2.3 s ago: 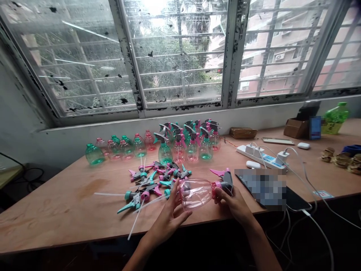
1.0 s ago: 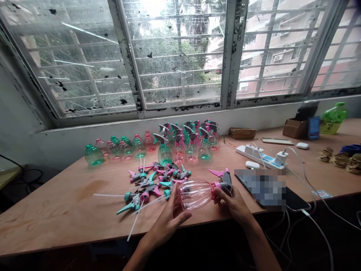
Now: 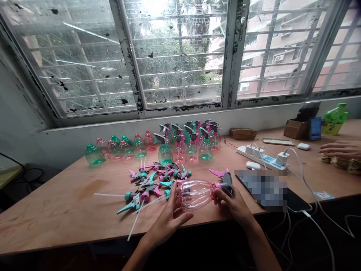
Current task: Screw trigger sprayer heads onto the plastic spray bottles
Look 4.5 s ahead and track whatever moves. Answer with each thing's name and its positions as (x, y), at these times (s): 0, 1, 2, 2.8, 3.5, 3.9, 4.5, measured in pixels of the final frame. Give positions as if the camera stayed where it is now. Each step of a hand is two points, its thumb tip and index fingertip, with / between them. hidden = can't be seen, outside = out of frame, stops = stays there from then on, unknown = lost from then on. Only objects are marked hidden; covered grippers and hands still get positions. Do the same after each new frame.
right hand: (215, 188)/(214, 195) (216, 187)/(216, 194) (216, 188)/(215, 190) (217, 187)/(215, 188) (215, 189)/(214, 188) (215, 190)/(215, 194) (215, 188)/(215, 196)

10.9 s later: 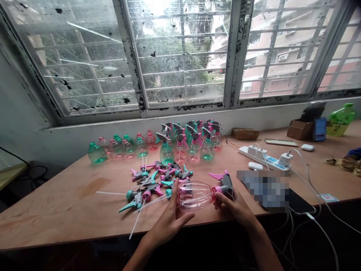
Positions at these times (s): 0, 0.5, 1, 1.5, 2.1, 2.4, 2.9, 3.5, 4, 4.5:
right hand: (215, 192)/(214, 199) (215, 193)/(213, 199) (215, 193)/(213, 197) (214, 193)/(214, 201) (215, 193)/(216, 199) (215, 193)/(215, 198) (215, 192)/(215, 197) (215, 193)/(212, 189) (214, 192)/(214, 198) (214, 193)/(213, 196)

